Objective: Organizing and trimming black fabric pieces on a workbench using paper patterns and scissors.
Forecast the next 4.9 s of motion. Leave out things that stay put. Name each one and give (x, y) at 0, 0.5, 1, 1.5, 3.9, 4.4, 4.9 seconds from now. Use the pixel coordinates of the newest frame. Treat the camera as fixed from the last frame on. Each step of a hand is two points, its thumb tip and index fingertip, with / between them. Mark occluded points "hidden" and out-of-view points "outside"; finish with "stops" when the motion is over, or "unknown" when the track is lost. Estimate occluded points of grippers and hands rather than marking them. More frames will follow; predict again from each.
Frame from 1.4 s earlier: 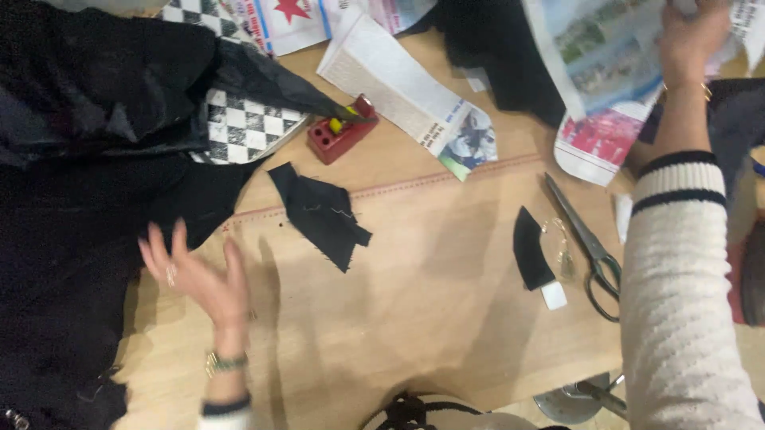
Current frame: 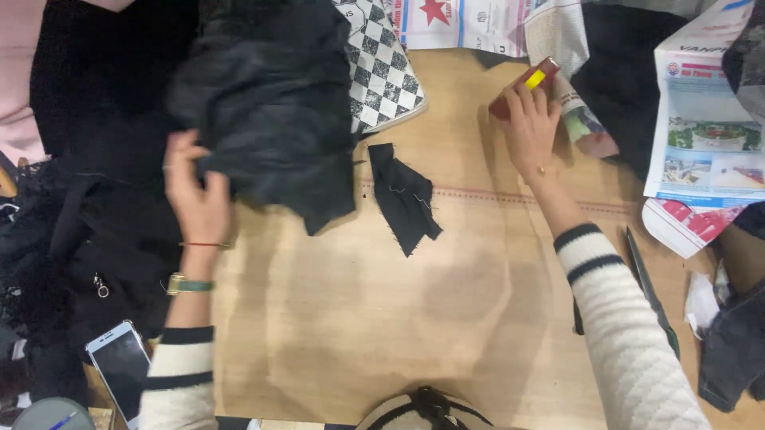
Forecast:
red tape dispenser: (526, 90) (534, 110) stops
curved newspaper pattern with text: (571, 78) (581, 129) stops
large crumpled thin black fabric: (275, 113) (389, 145) (376, 143) (372, 157) hidden (385, 181) (363, 158)
left hand: (220, 173)/(217, 160) (421, 260)/(422, 252) (313, 155)/(274, 115) (197, 97)/(197, 90) unknown
right hand: (502, 115)/(506, 91) (550, 168)/(546, 154) (447, 128)/(468, 98) (633, 152)/(639, 138) unknown

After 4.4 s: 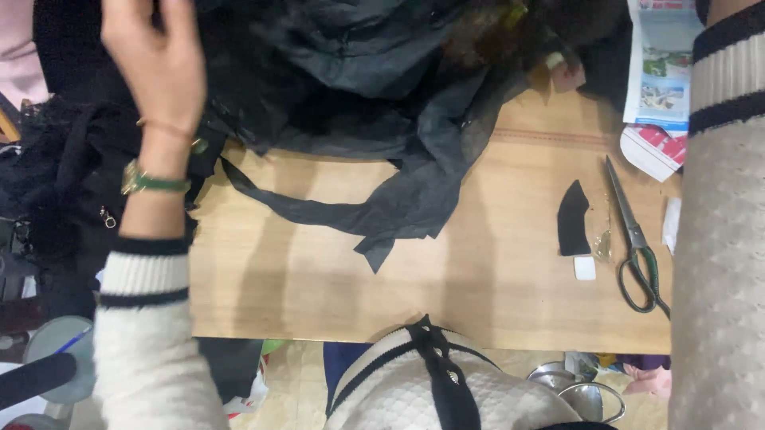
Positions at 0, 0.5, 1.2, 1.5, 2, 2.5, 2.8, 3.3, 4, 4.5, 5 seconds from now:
large crumpled thin black fabric: (371, 84) (351, 86) (360, 117) (356, 124) (367, 136) (349, 118) (360, 116) (357, 114) (352, 109) (356, 117) (356, 116)
left hand: outside (324, 91)/(300, 38) (413, 282)/(405, 285) (392, 305)/(387, 293) (412, 208)/(380, 181) (424, 68)/(406, 75) (354, 29)/(307, 15) (410, 124)/(410, 115) (406, 167)/(410, 156) (410, 177)/(388, 162) (444, 252)/(439, 211)

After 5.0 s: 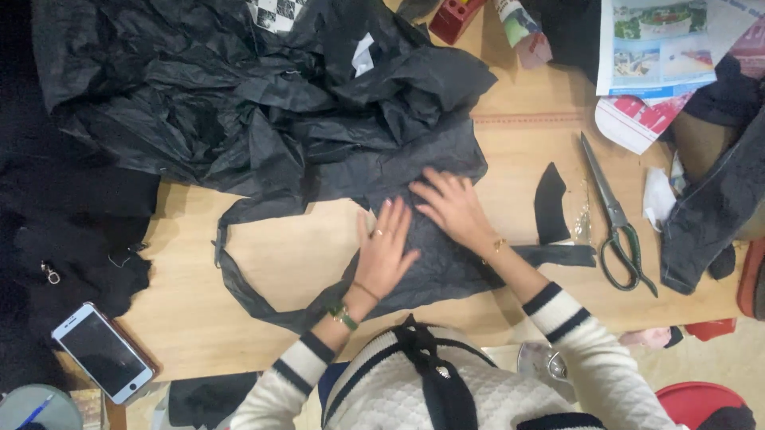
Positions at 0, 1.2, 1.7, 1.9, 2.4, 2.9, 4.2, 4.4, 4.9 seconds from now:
large crumpled thin black fabric: (299, 119) (296, 124) (293, 111) (294, 111) (294, 123) (292, 126) (300, 141) stops
left hand: (415, 251)/(404, 209) (306, 263)/(314, 258) (311, 170)/(304, 167) (324, 182)/(312, 165) (382, 230)/(369, 227) (376, 222)/(365, 208) (346, 258)/(345, 251) (351, 307)/(339, 301) (347, 201)/(342, 190)
right hand: (426, 199)/(421, 180) (521, 248)/(514, 240) (503, 164)/(498, 155) (506, 165)/(517, 139) (456, 227)/(472, 208) (464, 224)/(476, 204) (467, 252)/(464, 246) (483, 308)/(485, 306) (463, 205)/(465, 199)

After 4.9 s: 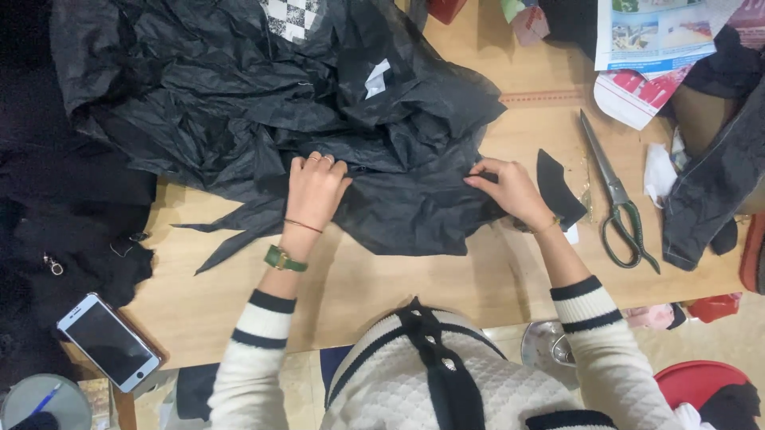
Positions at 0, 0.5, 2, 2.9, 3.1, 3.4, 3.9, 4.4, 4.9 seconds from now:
small curved black fabric piece: (556, 189) (556, 189) (556, 189) (583, 191) (588, 192) (646, 162) (537, 243) (476, 209) (477, 209)
left hand: (349, 183)/(343, 172) (453, 242)/(443, 196) (455, 210)/(453, 177) (499, 240)/(497, 202) (499, 239)/(499, 203) (498, 239)/(498, 203) (457, 215)/(462, 190) (452, 227)/(437, 202) (456, 231)/(446, 215)
right hand: (465, 182)/(467, 175) (472, 174)/(477, 161) (439, 248)/(452, 204) (561, 170)/(565, 159) (553, 172)/(557, 165) (635, 157)/(645, 150) (522, 228)/(532, 183) (466, 190)/(468, 165) (473, 190)/(481, 156)

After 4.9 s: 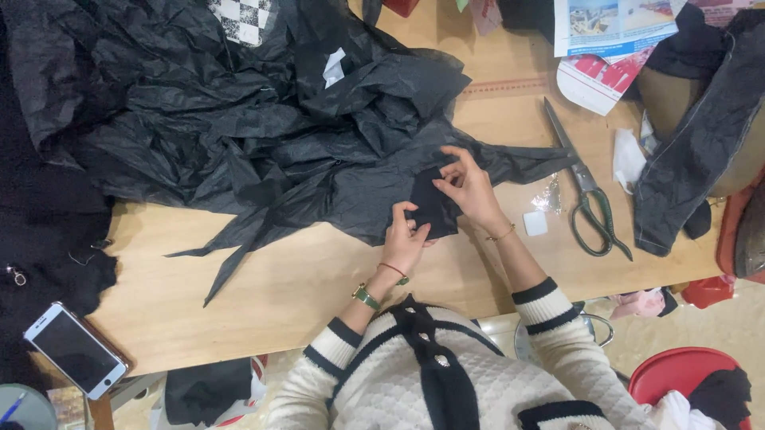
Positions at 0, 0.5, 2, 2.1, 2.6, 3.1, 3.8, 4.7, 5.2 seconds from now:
left hand: (426, 226)/(416, 210) (428, 226)/(419, 211) (425, 230)/(415, 220) (427, 220)/(422, 211) (430, 210)/(440, 199) (409, 199)/(410, 196) (429, 189)/(420, 189) (421, 236)/(420, 224) (419, 259)/(418, 241)
right hand: (436, 184)/(443, 150) (442, 178)/(446, 148) (473, 187)/(466, 172) (477, 187)/(471, 172) (501, 210)/(497, 195) (492, 239)/(485, 229) (468, 250)/(461, 239) (587, 214)/(612, 194) (588, 221)/(614, 187)

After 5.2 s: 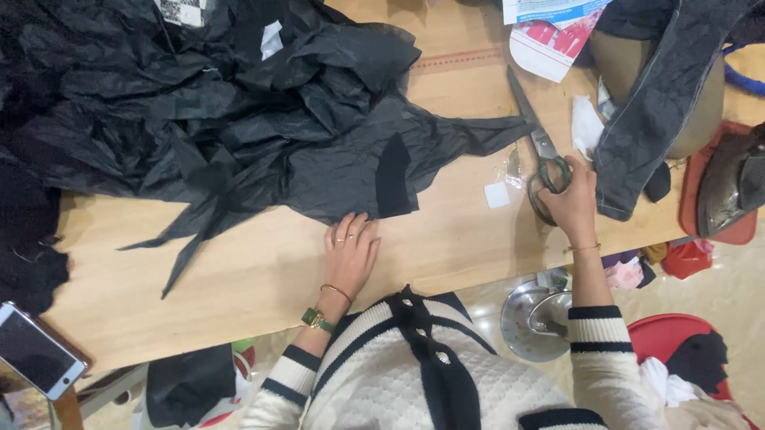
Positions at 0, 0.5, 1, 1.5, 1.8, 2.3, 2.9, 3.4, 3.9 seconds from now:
large tailor's scissors: (545, 148) (583, 234) (449, 295) (431, 294) (430, 294) (430, 295) (438, 296) (426, 284) (430, 274)
left hand: (378, 239)/(376, 221) (360, 233)/(361, 222) (375, 153)/(367, 154) (385, 153)/(375, 153) (384, 150)/(377, 150) (384, 152)/(374, 142) (390, 224)/(391, 205) (379, 227)/(380, 207) (349, 254)/(350, 236)
right hand: (544, 191)/(567, 155) (563, 254)/(576, 229) (454, 300)/(436, 307) (439, 298)/(418, 311) (441, 297)/(419, 311) (444, 301)/(417, 312) (465, 305)/(422, 332) (426, 292)/(419, 271) (426, 270)/(419, 266)

